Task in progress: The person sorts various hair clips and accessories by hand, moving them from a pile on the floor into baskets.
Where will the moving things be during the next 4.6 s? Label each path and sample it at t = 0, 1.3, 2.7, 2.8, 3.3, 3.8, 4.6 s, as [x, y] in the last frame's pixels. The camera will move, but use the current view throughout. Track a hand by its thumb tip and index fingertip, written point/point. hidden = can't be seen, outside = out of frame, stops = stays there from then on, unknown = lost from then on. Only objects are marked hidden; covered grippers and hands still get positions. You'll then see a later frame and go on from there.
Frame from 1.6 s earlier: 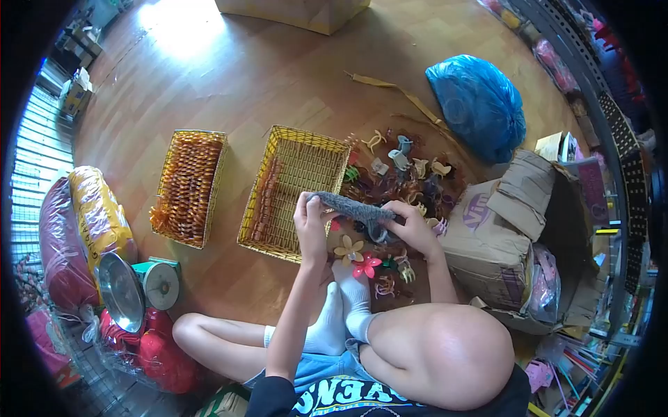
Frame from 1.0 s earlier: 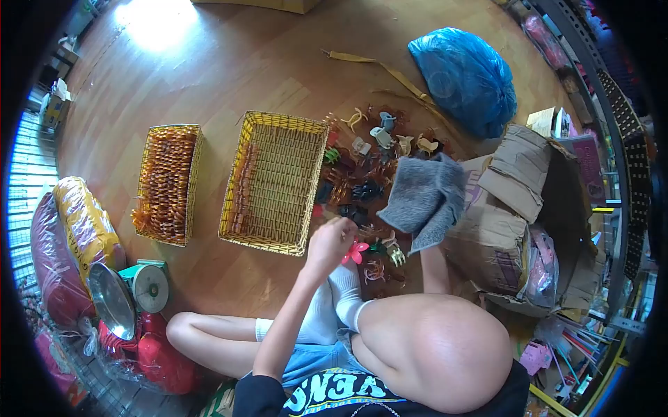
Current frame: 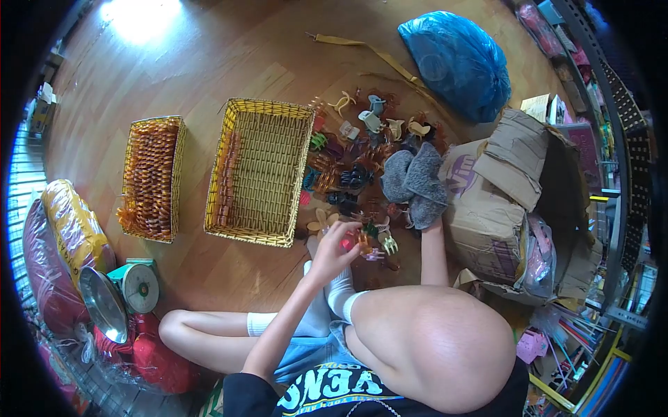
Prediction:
gray cleaning cloth: [415, 182] [356, 117] [333, 188] [302, 213] [300, 227] stops
amber claw hair clip: [362, 242] hidden [336, 180] [291, 206] [280, 226] [283, 220] [282, 231]
right hand: [432, 170]/[421, 156] [325, 143]/[322, 127] [340, 197]/[325, 187] [310, 204]/[281, 197] [283, 229]/[277, 209] [296, 219]/[282, 213] [281, 245]/[265, 212]

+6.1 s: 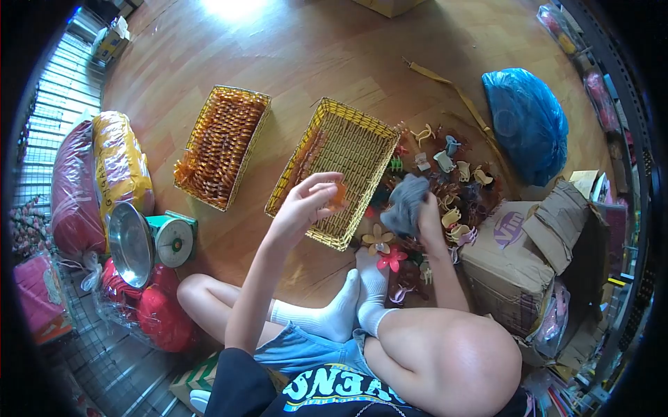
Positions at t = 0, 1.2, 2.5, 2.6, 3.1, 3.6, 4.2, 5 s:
gray cleaning cloth: [405, 204] [350, 155] [436, 217] [433, 233] [466, 215] [432, 193] [390, 233] [284, 258]
amber claw hair clip: [336, 195] [335, 128] hidden hidden hidden hidden hidden hidden
left hand: [332, 187]/[340, 176] [346, 165]/[332, 146] [365, 175]/[363, 166] [384, 179]/[386, 171] [455, 153]/[460, 147] [419, 207]/[421, 198] [373, 259]/[369, 227] [255, 275]/[251, 246]
right hand: [411, 184]/[402, 183] [333, 132]/[333, 122] [452, 207]/[441, 197] [453, 216]/[442, 207] [488, 212]/[476, 197] [430, 207]/[426, 195] [390, 234]/[386, 208] [271, 264]/[266, 246]

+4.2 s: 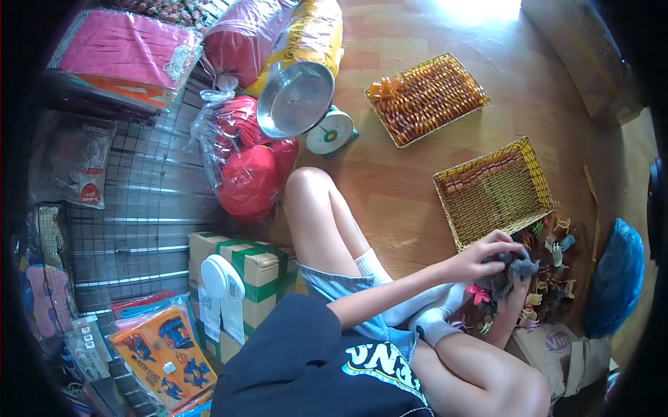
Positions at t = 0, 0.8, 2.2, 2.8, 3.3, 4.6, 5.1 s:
gray cleaning cloth: [509, 271] [438, 222] [516, 239] [522, 228] [518, 201] [528, 203] [520, 305]
amber claw hair clip: hidden hidden [483, 251] [527, 183] [522, 163] hidden hidden
left hand: [504, 277]/[520, 252] [423, 215]/[428, 192] [478, 262]/[487, 248] [516, 199]/[520, 173] [511, 198]/[516, 175] [519, 207]/[525, 187] [548, 272]/[549, 266]
right hand: [511, 271]/[519, 251] [427, 218]/[430, 202] [516, 238]/[519, 252] [526, 185]/[531, 180] [520, 163]/[524, 156] [538, 181]/[544, 173] [537, 297]/[533, 287]

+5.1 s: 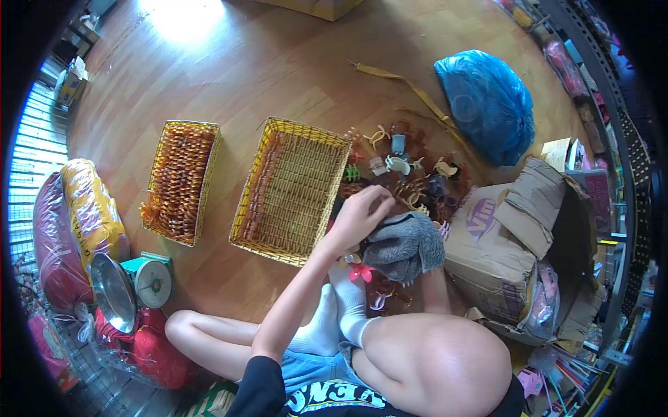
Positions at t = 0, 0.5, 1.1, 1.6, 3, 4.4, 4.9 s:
gray cleaning cloth: [403, 247] [441, 230] [377, 214] [322, 274] [318, 235] [296, 186] [285, 203]
large yellow wicker basket: [291, 191] [291, 191] [291, 191] [291, 191] [291, 191] [272, 221] [262, 234]
amber claw hair clip: hidden [373, 155] [369, 210] hidden [295, 200] [273, 159] [263, 174]
left hand: [391, 205]/[387, 198] [386, 174]/[389, 169] [372, 226]/[361, 202] [314, 277]/[300, 256] [289, 209]/[284, 193] [224, 239]/[224, 232] [245, 199]/[239, 192]
right hand: [411, 223]/[398, 220] [458, 231]/[446, 216] [379, 222]/[376, 205] [315, 260]/[303, 251] [298, 216]/[291, 189] [272, 161]/[280, 152] [265, 177]/[271, 167]

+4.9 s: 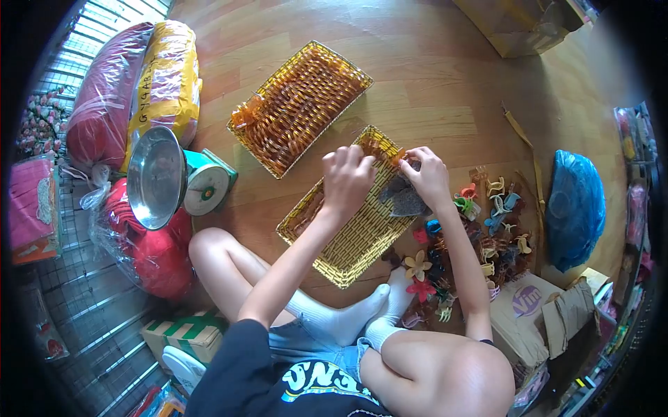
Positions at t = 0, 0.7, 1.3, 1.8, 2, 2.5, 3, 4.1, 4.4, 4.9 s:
gray cleaning cloth: [404, 196] [401, 196] [397, 195] [393, 191] [393, 189] [382, 187] [383, 191] [509, 229] [531, 275] [456, 258]
amber claw hair clip: [399, 157] [395, 155] [398, 152] [377, 139] [380, 141] [378, 146] stops
left hand: [373, 169]/[372, 160] [381, 171]/[376, 159] [372, 160]/[372, 140] [368, 161]/[370, 151] [367, 163]/[369, 151] [365, 162]/[366, 146] [367, 183]/[360, 143] [407, 285]/[414, 276] [445, 251]/[451, 237] [447, 268]/[445, 238]
right hand: [401, 162]/[409, 155] [394, 160]/[402, 152] [393, 157]/[402, 152] [376, 147]/[383, 140] [379, 148]/[386, 142] [382, 152]/[384, 142] [380, 159]/[385, 139] [534, 238]/[528, 223] [525, 275]/[540, 268] [450, 258]/[456, 239]

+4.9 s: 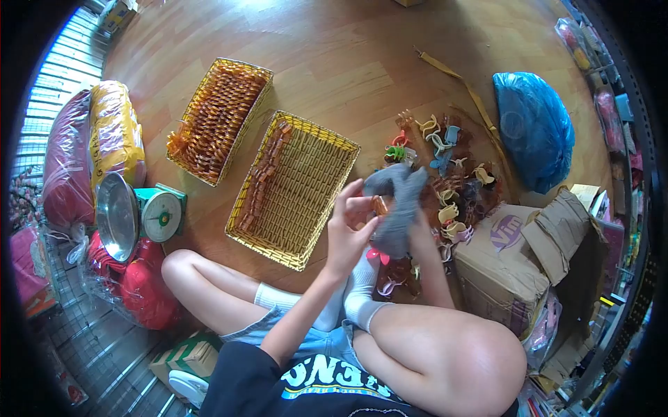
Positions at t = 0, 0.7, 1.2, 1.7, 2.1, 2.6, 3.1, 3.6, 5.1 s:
gray cleaning cloth: [398, 206] [357, 233] [352, 222] [313, 261] [306, 257] [296, 258] [296, 260] [294, 259] [442, 238]
amber claw hair clip: [378, 206] [331, 251] [295, 266] [256, 246] [252, 241] [254, 239] [253, 240] [251, 241] [258, 230]
left hand: [380, 217]/[367, 186] [352, 253]/[336, 225] [324, 263]/[305, 250] [267, 244]/[259, 241] [262, 244]/[261, 238] [242, 247]/[236, 238] [250, 247]/[241, 230] [248, 248]/[241, 230] [381, 214]/[376, 206]
right hand: [389, 208]/[392, 188] [350, 218]/[343, 233] [371, 200]/[349, 204] [284, 242]/[285, 226] [266, 239]/[269, 230] [264, 235]/[266, 235] [263, 238]/[267, 237] [261, 238]/[265, 236] [431, 219]/[424, 211]

